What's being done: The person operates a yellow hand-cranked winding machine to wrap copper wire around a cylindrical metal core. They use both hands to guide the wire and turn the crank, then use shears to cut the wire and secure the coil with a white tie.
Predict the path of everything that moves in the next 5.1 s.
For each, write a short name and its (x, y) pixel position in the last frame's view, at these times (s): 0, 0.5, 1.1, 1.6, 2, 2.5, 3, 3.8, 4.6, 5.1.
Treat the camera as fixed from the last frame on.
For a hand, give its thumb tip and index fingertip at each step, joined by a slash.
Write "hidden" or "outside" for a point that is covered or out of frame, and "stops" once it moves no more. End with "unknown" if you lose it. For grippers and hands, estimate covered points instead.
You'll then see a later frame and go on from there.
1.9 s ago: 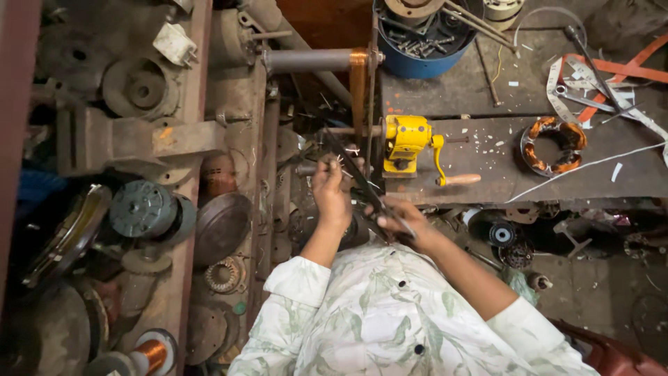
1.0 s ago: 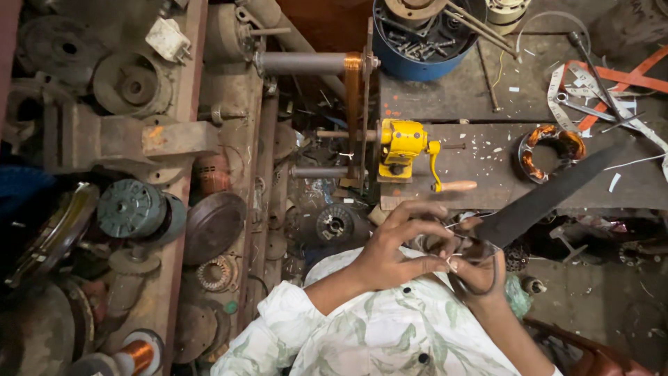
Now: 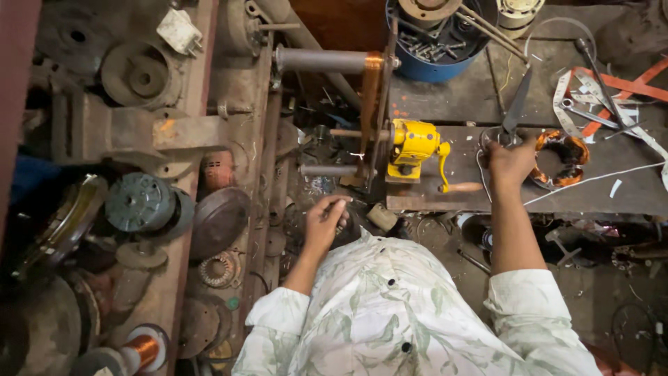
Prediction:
large metal shears: (511, 120) (501, 125) (471, 122) stops
yellow winder crank with wooden handle: (445, 185) (445, 185) (445, 185) (445, 185) (445, 185) (440, 166) (439, 154) (442, 142) (488, 109) (464, 120)
metal winding frame with copper coils: (371, 117) (371, 117) (372, 119) (374, 113) (370, 119) (372, 131) (366, 130) (356, 139) (381, 140) (371, 148)
long white string: (579, 183) (558, 184) stops
left hand: (343, 204)/(348, 200) (338, 209)/(339, 201) (353, 155)/(346, 139) (358, 165)/(350, 149) (354, 163)/(344, 151) (348, 200)/(361, 187) (321, 218)/(330, 216) (341, 237)/(351, 237) stops
right hand: (494, 143)/(521, 133) (486, 145)/(506, 140) (386, 184)/(405, 164) (357, 173)/(378, 160) (355, 182)/(379, 155) (424, 195)/(446, 166) (434, 177)/(438, 146) (449, 171)/(439, 138) (514, 81)/(513, 99) (467, 98)/(475, 114)

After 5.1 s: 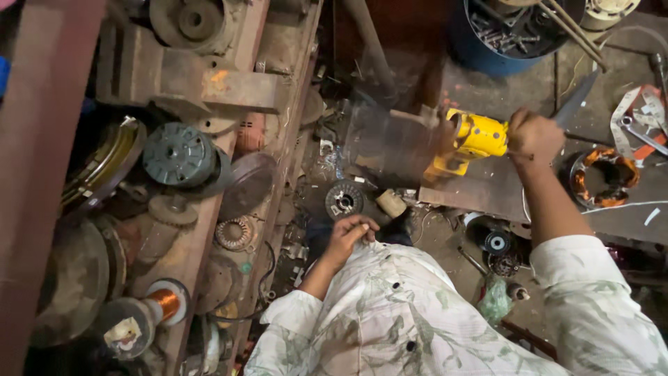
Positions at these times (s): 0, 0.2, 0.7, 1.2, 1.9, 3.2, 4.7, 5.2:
yellow winder crank with wooden handle: (511, 131) (496, 152) (522, 185) (518, 118) (542, 154) (499, 134) (552, 134) (487, 179)
metal winding frame with copper coils: (409, 141) (424, 113) (416, 116) (423, 122) (417, 119) (412, 111) (409, 123) (413, 108)
right hand: (521, 109)/(523, 127) (498, 146)/(502, 158) (553, 159)/(550, 176) (541, 95)/(541, 108) (580, 130)/(573, 145) (512, 109)/(518, 122) (596, 107)/(578, 121) (497, 165)/(501, 168)

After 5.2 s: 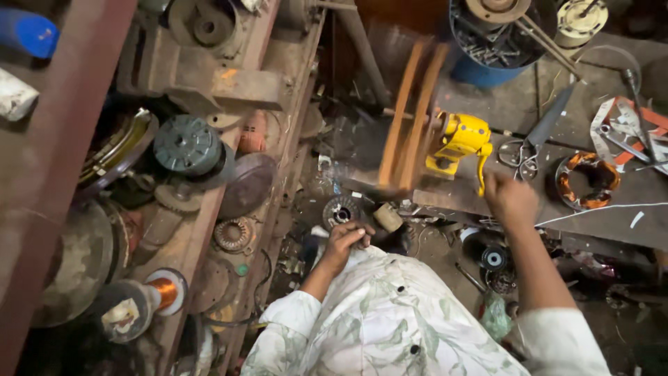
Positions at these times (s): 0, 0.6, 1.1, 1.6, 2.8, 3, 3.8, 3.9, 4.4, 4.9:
yellow winder crank with wooden handle: (481, 186) (504, 137) (524, 180) (486, 155) (517, 196) (545, 142) (539, 161) (540, 134) (485, 191) (520, 128)
metal winding frame with copper coils: (411, 117) (413, 130) (412, 126) (411, 110) (410, 126) (417, 131) (415, 128) (420, 118) (407, 119) (418, 128)
right hand: (491, 173)/(495, 176) (520, 118)/(526, 131) (551, 156)/(552, 169) (491, 152)/(495, 157) (528, 174)/(535, 189) (575, 117)/(571, 127) (578, 138)/(566, 152) (579, 110)/(567, 122) (497, 178)/(502, 185) (543, 106)/(543, 119)

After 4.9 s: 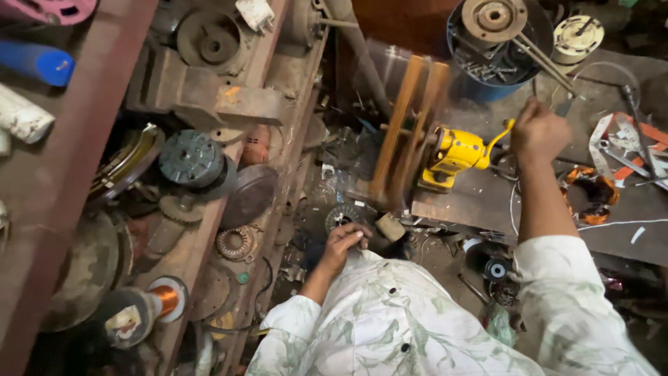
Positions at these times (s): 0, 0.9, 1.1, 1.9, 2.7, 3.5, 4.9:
yellow winder crank with wooden handle: (508, 127) (505, 132) (479, 165) (483, 154) (501, 130) (500, 181) (515, 186)
left hand: (358, 233)/(368, 235) (360, 234)/(368, 235) (360, 234)/(369, 236) (361, 234)/(369, 236) (360, 231)/(369, 233) (360, 227)/(369, 229) (365, 218)/(374, 222)
right hand: (529, 105)/(531, 118) (525, 105)/(528, 122) (486, 159)/(490, 166) (493, 135)/(497, 144) (522, 102)/(523, 118) (503, 178)/(513, 192) (541, 166)/(527, 187)

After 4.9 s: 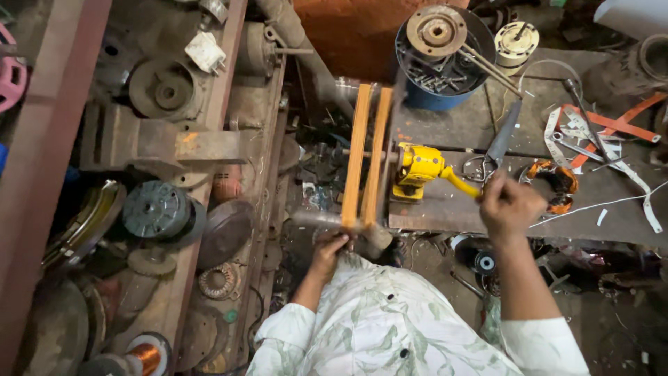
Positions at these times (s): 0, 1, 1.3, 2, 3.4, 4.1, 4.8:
yellow winder crank with wooden handle: (473, 192) (454, 169) (448, 197) (458, 210) stops
metal winding frame with copper coils: (367, 155) (372, 142) (372, 169) (371, 148) (376, 142) (361, 136) (370, 134)
left hand: (345, 236)/(354, 239) (345, 232)/(351, 235) (345, 230)/(351, 229) (349, 248)/(357, 248) (356, 175)/(345, 155) (347, 162)/(352, 152) (352, 164)/(350, 158)
right hand: (497, 168)/(489, 188) (473, 132)/(475, 143) (475, 161)/(474, 171) (371, 232)/(374, 228) (347, 236)/(350, 231) (359, 235)/(358, 217) (485, 205)/(494, 200)

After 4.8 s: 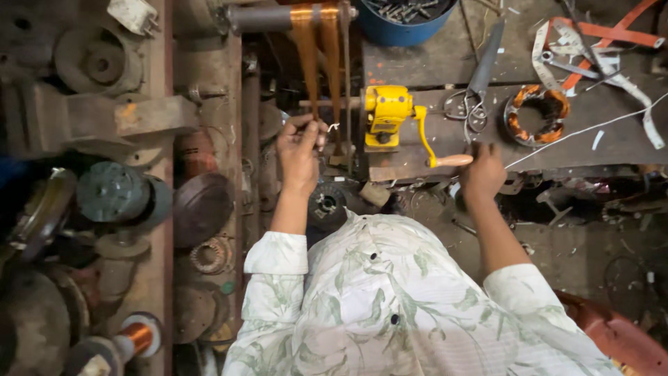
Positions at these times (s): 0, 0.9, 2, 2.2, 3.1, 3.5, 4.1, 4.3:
long white string: (553, 142) (481, 172) (447, 179) (444, 183) (442, 164) (430, 162) (417, 149) (424, 142)
left hand: (314, 125)/(311, 119) (288, 104)/(330, 112) (292, 182)/(289, 168) (311, 165)/(318, 157) (304, 164)/(309, 161) (303, 168)/(298, 161) (262, 123)/(253, 122) (257, 115)/(248, 116)
right hand: (469, 154)/(477, 148) (343, 110)/(355, 105) (324, 161)/(317, 148) (328, 179)/(323, 166) (335, 176)/(338, 166) (309, 166)/(309, 155) (322, 133)/(320, 123) (315, 146)/(314, 136)

